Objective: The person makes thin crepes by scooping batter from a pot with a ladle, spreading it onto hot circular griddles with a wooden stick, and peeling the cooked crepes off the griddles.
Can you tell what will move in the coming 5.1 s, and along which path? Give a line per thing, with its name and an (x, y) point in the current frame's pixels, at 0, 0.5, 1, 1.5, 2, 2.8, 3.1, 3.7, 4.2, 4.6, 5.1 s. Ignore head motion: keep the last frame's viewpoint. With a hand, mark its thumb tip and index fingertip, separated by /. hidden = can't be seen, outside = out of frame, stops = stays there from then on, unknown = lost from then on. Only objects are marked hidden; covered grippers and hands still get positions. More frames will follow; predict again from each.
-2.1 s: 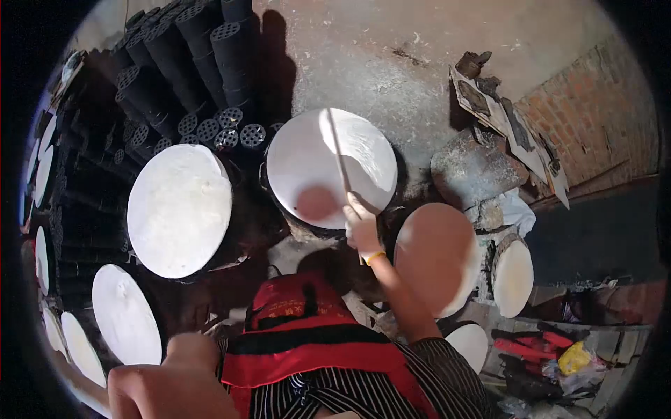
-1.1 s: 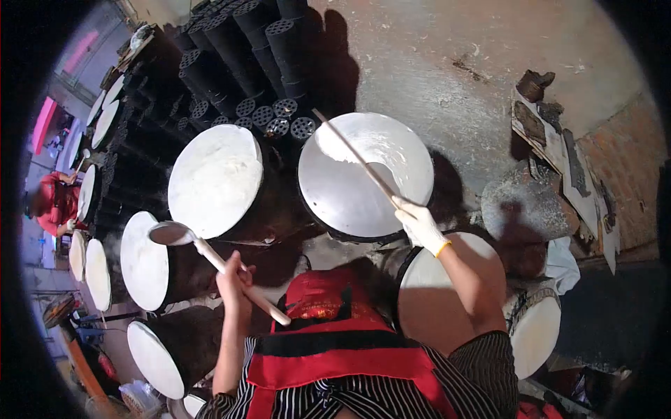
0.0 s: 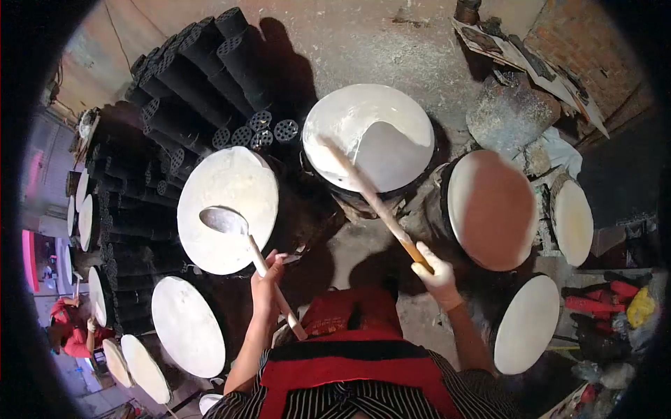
long wooden spreading stick: (374, 203) (312, 165) (354, 185) (378, 185) (428, 160) (397, 162) (379, 168) (403, 161) (397, 194) (420, 193) (379, 249)
metal ladle with pale handle: (255, 251) (217, 310) (235, 297) (266, 288) (303, 278) (299, 270) (302, 269) (316, 263) (336, 188) (310, 199) (321, 297)
left hand: (279, 259)/(276, 252) (239, 317)/(238, 308) (260, 308)/(263, 303) (293, 296)/(295, 292) (332, 280)/(335, 280) (312, 285)/(315, 283) (313, 280)/(314, 283) (325, 277)/(324, 281) (347, 197)/(345, 201) (316, 206)/(321, 205) (322, 303)/(323, 306)
right hand: (415, 261)/(415, 244) (303, 189)/(302, 189) (348, 213)/(350, 204) (385, 218)/(382, 209) (435, 188)/(431, 180) (392, 193)/(397, 182) (386, 204)/(391, 189) (413, 203)/(416, 189) (408, 257)/(410, 243) (414, 241)/(416, 225) (397, 291)/(403, 275)

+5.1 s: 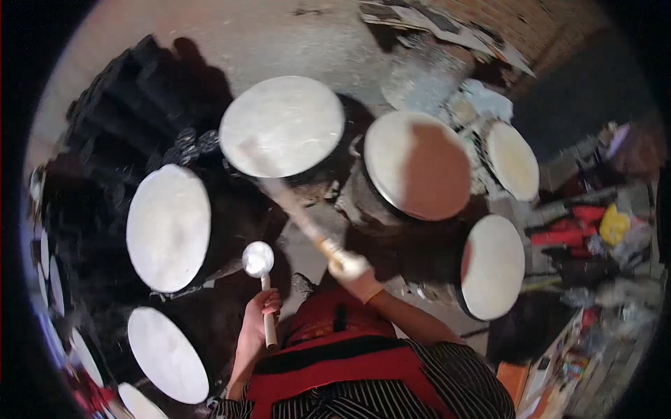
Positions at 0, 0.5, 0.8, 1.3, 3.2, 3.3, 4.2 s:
long wooden spreading stick: (305, 223) (363, 174) (382, 135) (592, 174) outside outside outside
metal ladle with pale handle: (265, 283) (309, 266) (327, 244) (352, 215) outside outside hidden
thin round crepe: (418, 164) (418, 164) (423, 162) (530, 135) hidden hidden hidden
left hand: (268, 289)/(269, 292) (310, 275)/(315, 273) (325, 253)/(333, 249) (348, 223)/(354, 222) outside outside unknown
right hand: (334, 259)/(336, 242) (401, 208)/(410, 190) (435, 173)/(438, 173) (570, 169)/(567, 171) outside outside outside

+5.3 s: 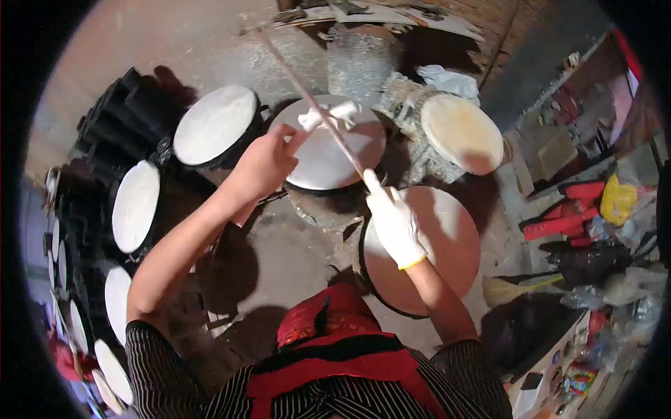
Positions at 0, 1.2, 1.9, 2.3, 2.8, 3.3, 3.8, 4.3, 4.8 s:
long wooden spreading stick: (327, 120) (333, 162) (330, 143) (344, 147) (317, 131) (325, 134) (345, 155) (321, 189) (262, 141)
metal ladle with pale handle: (294, 141) (265, 111) (209, 161) (210, 183) (216, 213) (220, 244) (221, 229) (200, 219) (167, 249)
left hand: (292, 157)/(293, 140) (262, 124)/(262, 129) (217, 172)/(215, 178) (220, 190)/(217, 197) (228, 217)/(234, 216) (233, 244)/(239, 242) (233, 237)/(241, 236) (204, 233)/(212, 235) (171, 265)/(180, 264)
right hand: (372, 205)/(370, 179) (316, 174)/(330, 171) (320, 160)/(332, 152) (333, 162)/(341, 156) (344, 165)/(340, 158) (366, 160)/(358, 154) (371, 200)/(368, 190) (301, 246)/(309, 234) (251, 149)/(260, 148)

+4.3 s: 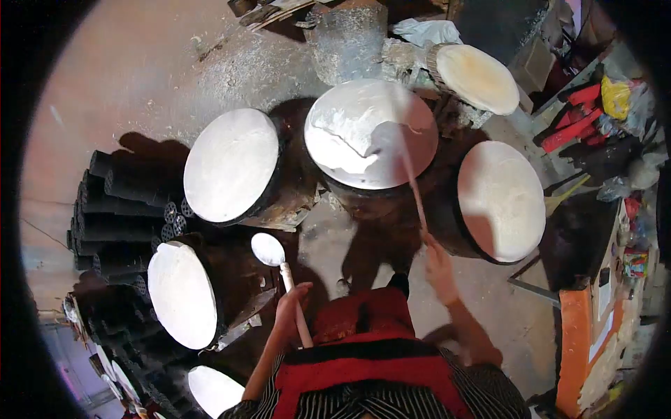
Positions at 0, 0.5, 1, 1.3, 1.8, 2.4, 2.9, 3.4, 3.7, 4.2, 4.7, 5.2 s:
long wooden spreading stick: (413, 183) (308, 158) (376, 177) (365, 185) (393, 184) (416, 148) (424, 164) (423, 181) (415, 201) (375, 207) (409, 206) (468, 231)
metal ladle with pale handle: (287, 278) (259, 328) (279, 306) (288, 300) (336, 273) (354, 261) (351, 246) (351, 198) (376, 172) (330, 228) (349, 302) (439, 305)
left hand: (302, 290)/(309, 287) (275, 341)/(282, 334) (294, 321)/(300, 313) (305, 314)/(311, 306) (354, 287)/(359, 281) (373, 267)/(373, 272) (362, 261)/(363, 257) (358, 208)/(358, 214) (380, 174)/(385, 175) (329, 232)/(331, 236) (350, 304)/(349, 307) (433, 311)/(443, 306)
right hand: (421, 249)/(420, 234) (300, 172)/(306, 166) (366, 189)/(371, 178) (369, 216)/(368, 204) (409, 221)/(403, 210) (429, 178)/(424, 168) (430, 190)/(434, 175) (445, 219)/(443, 206) (424, 226)/(419, 215) (411, 248)/(412, 233) (444, 265)/(446, 247) (514, 238)/(517, 237)

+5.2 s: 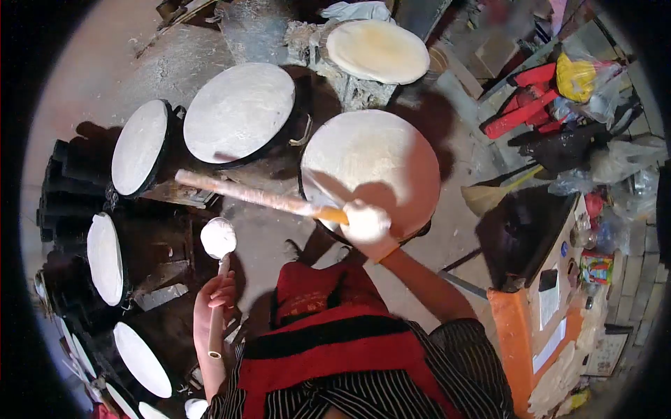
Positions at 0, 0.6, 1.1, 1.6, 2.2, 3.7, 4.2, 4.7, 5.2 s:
long wooden spreading stick: (273, 200) (497, 6) (423, 71) (432, 89) (449, 229) (393, 195) (432, 188) (428, 168) (391, 184)
metal ladle with pale handle: (223, 270) (213, 176) (207, 102) (272, 146) (414, 179) (260, 315) (294, 336) (323, 357) (325, 363)
thin round crepe: (370, 174) (421, 37) (376, 51) stops
left hand: (218, 275)/(226, 272) (208, 184)/(219, 181) (200, 110)/(210, 112) (271, 159)/(278, 157) (414, 197)/(408, 193) (270, 314)/(272, 317) (303, 334)/(306, 336) (333, 354)/(337, 355) (333, 360)/(338, 362)
right hand: (348, 214)/(352, 213) (469, 18)/(465, 20) (400, 72)/(400, 76) (434, 144)/(425, 139) (456, 275)/(458, 261) (390, 220)/(392, 206) (432, 215)/(430, 200) (442, 202)/(433, 189) (440, 211)/(428, 204)

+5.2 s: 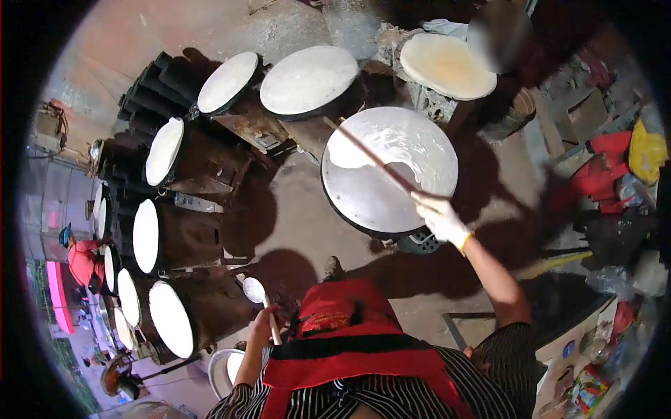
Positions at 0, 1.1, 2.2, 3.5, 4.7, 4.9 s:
long wooden spreading stick: (384, 168) (314, 154) (312, 196) (426, 223) (388, 217) (364, 240)
metal ladle with pale handle: (265, 303) (216, 266) (229, 264) (281, 264) (274, 254) (289, 224)
left hand: (274, 305)/(276, 310) (223, 275)/(224, 278) (234, 275)/(236, 278) (287, 276)/(289, 278) (273, 270)/(278, 268) (291, 236)/(293, 238)
right hand: (424, 214)/(416, 203) (301, 171)/(306, 167) (306, 218)/(315, 211) (422, 258)/(420, 250) (378, 248)/(389, 236) (359, 283)/(370, 270)

